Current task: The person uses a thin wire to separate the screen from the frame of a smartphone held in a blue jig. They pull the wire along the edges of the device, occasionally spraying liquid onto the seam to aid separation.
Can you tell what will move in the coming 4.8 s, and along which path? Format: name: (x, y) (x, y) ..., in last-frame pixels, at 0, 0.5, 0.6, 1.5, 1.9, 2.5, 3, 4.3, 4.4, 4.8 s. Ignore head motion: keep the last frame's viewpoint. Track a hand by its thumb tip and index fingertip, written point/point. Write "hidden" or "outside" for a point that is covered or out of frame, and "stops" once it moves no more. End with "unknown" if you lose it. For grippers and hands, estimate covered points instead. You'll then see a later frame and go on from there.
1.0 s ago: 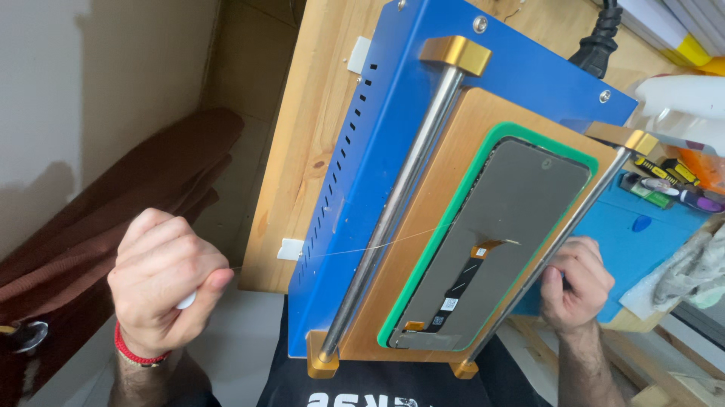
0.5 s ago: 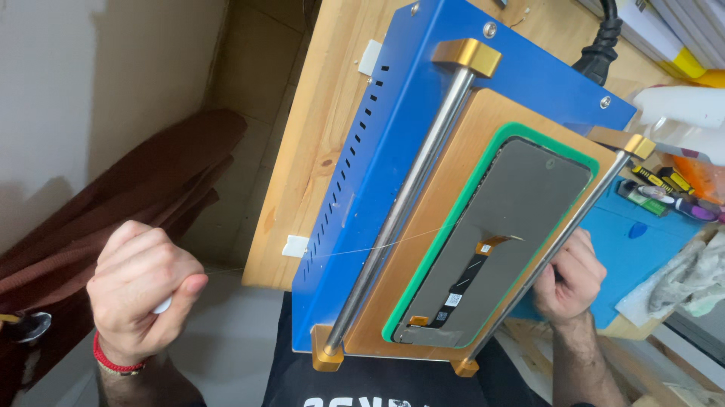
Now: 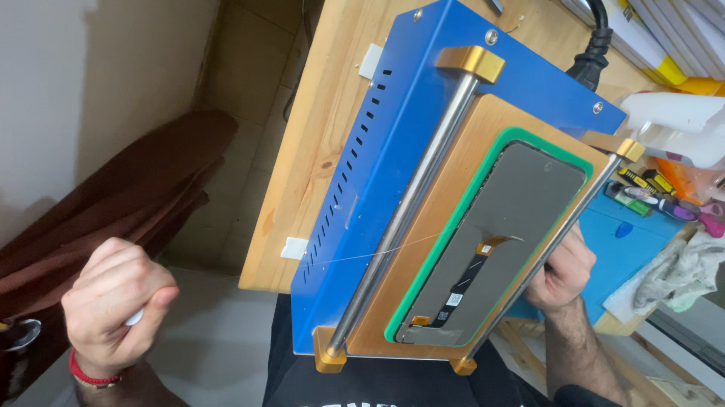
thin cutting wire: (383, 252) (387, 255) (387, 256) (335, 247) (308, 245) (300, 251) (301, 248) (313, 239) (314, 238) (296, 272)
left hand: (171, 288)/(164, 305) (150, 288)/(150, 304) (144, 292)/(145, 307) (145, 256)/(148, 278) (135, 252)/(138, 275) (139, 248)/(141, 273) (149, 244)/(148, 271) (213, 226)/(201, 249) (218, 224)/(206, 246) (224, 220)/(209, 237)
right hand: (532, 253)/(530, 258) (543, 245)/(536, 244) (547, 238)/(538, 239) (550, 270)/(531, 272) (538, 276)/(521, 278) (524, 281)/(510, 283) (519, 284)/(505, 285) (514, 295)/(500, 293) stops

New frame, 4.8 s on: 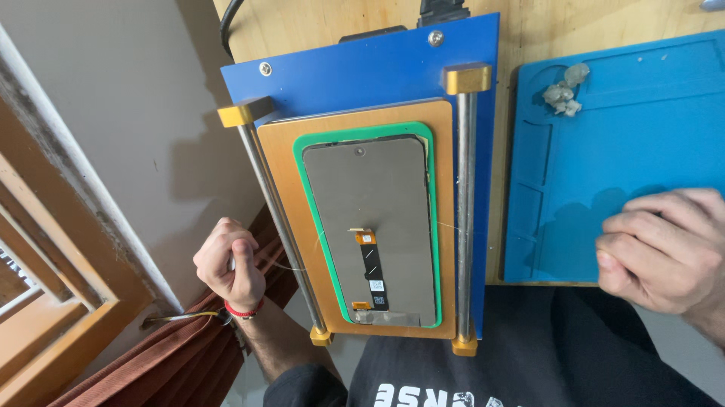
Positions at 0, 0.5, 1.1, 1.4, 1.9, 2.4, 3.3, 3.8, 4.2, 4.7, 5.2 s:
thin cutting wire: (292, 268) (296, 248) (294, 235) (293, 232) (293, 225) (295, 226) (370, 222) (407, 227) (411, 234) (402, 248) (398, 255)
left hand: (239, 242)/(255, 251) (242, 242)/(257, 252) (241, 245)/(255, 254) (239, 244)/(253, 250) (239, 239)/(257, 243) (252, 236)/(265, 238) (252, 242)/(278, 234) (252, 245)/(271, 238) (259, 252)/(268, 248) (258, 266)/(263, 263) (260, 279)/(266, 283)
right hand: (601, 250)/(606, 250) (612, 261)/(622, 255) (625, 269)/(640, 250) (637, 276)/(647, 260) (650, 290)/(660, 273) (659, 288)/(670, 275) (672, 266)/(697, 275) (675, 262)/(694, 275) (679, 262)/(692, 268) (647, 254)/(678, 276) (644, 241)/(670, 261)

